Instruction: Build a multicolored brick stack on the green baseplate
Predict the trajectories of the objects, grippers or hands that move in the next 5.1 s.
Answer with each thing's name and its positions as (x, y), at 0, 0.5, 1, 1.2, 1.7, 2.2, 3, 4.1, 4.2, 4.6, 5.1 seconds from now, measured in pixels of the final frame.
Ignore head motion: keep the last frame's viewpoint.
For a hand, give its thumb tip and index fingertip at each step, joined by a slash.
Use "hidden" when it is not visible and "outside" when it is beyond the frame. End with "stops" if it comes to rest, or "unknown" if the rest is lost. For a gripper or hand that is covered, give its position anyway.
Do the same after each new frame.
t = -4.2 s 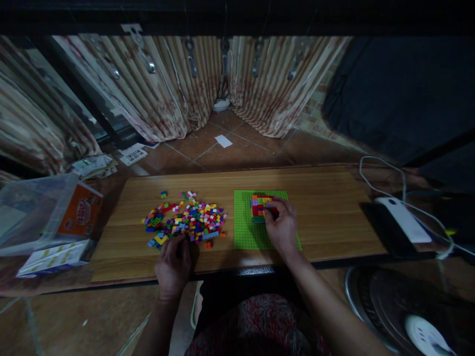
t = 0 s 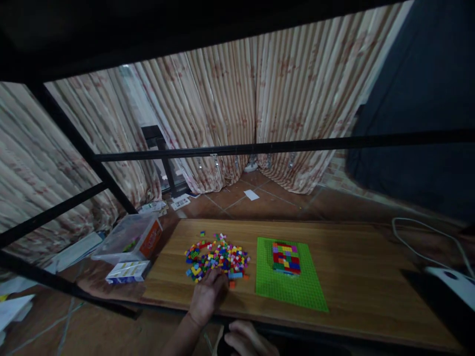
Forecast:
small orange brick: (246, 278) (246, 278) (246, 278) (247, 276) (271, 278) (290, 260) (248, 281) stops
small red brick: hidden hidden hidden hidden hidden hidden hidden hidden (241, 262) (232, 272) (237, 288)
left hand: (223, 283)/(228, 282) (214, 275)/(217, 270) (214, 274)/(217, 269) (215, 275)/(217, 270) (216, 273)/(218, 270) (216, 273)/(217, 270) (215, 275)/(217, 271) (216, 278)/(219, 271) (216, 278)/(220, 271) (219, 282)/(221, 272) (236, 286)/(236, 293)

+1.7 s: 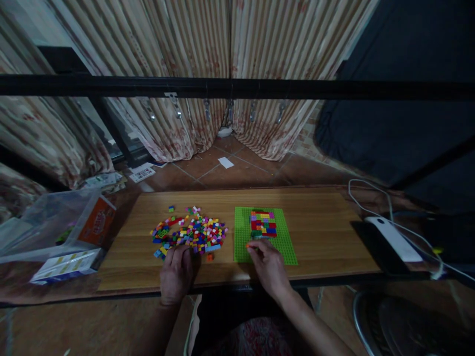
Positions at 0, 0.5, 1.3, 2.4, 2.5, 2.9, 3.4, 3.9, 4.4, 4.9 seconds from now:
small orange brick: (248, 247) (266, 227) (225, 252) stops
small red brick: hidden hidden hidden hidden (216, 234) (206, 248) (213, 264) (236, 257) (263, 224) (260, 224)
left hand: (188, 252)/(190, 248) (189, 251)/(189, 247) (187, 253)/(190, 248) (189, 255)/(192, 247) (189, 255)/(193, 248) (192, 261)/(194, 250) (212, 262)/(212, 269) (213, 257)/(214, 262) (207, 244)/(208, 244) (206, 250)/(208, 247)
right hand: (251, 246)/(246, 247) (268, 232)/(267, 226) (229, 252)/(225, 253) (219, 234)/(217, 233) (218, 233)/(217, 233) (211, 248)/(207, 249) (214, 267)/(212, 270) (239, 258)/(237, 257) (267, 226)/(262, 224) (264, 226)/(260, 228)

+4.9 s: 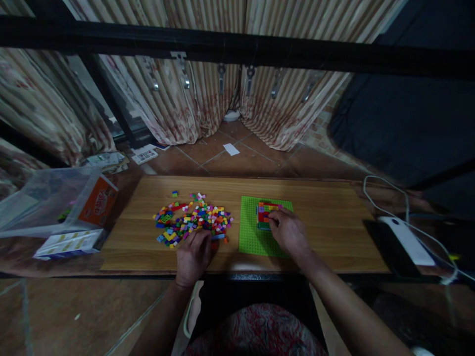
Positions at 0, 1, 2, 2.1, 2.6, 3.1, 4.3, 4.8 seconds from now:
orange square brick: (214, 247) (214, 247) (214, 247) (214, 247) (216, 247) (266, 217) hidden (268, 217)
right hand: (272, 219)/(267, 221) (274, 223)/(268, 221) (226, 245)/(223, 241) (225, 245)/(223, 241) (219, 247)/(216, 245) (268, 218)/(267, 216) (266, 211)/(279, 203) (290, 220)/(293, 211)

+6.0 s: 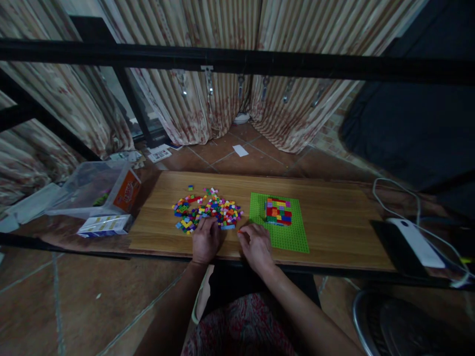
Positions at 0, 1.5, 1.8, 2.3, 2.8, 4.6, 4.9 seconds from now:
small orange brick: (238, 231) (287, 217) (288, 218) (288, 218) (287, 218) hidden hidden
right hand: (241, 233)/(240, 235) (290, 216)/(290, 220) (288, 216)/(289, 221) (285, 217)/(292, 221) (286, 218)/(290, 224) (254, 244)/(249, 235) (245, 211)/(239, 210)

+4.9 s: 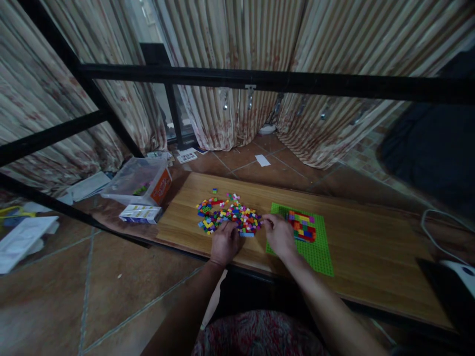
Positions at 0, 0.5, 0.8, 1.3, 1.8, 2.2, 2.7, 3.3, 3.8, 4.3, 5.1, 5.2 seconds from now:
small dark purple brick: (259, 220) (257, 217) (266, 227) (322, 239) (310, 230) (310, 232) (311, 229) (309, 229) hidden hidden hidden hidden
right hand: (266, 221)/(259, 219) (259, 217)/(257, 218) (268, 228)/(267, 229) (324, 240)/(322, 240) (315, 234)/(309, 233) (312, 232)/(313, 229) (313, 227)/(313, 227) (312, 228)/(312, 228) (336, 234)/(328, 236) (268, 239)/(262, 237) (261, 225)/(258, 225) (267, 229)/(261, 229)

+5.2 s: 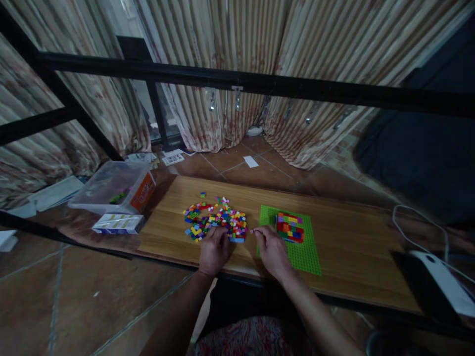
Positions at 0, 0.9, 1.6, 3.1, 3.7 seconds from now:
small magenta brick: (252, 231) (302, 235) (303, 235) hidden hidden
right hand: (257, 234)/(252, 234) (305, 240)/(299, 235) (305, 234)/(304, 236) (244, 235)/(242, 234) (243, 235)/(243, 235)

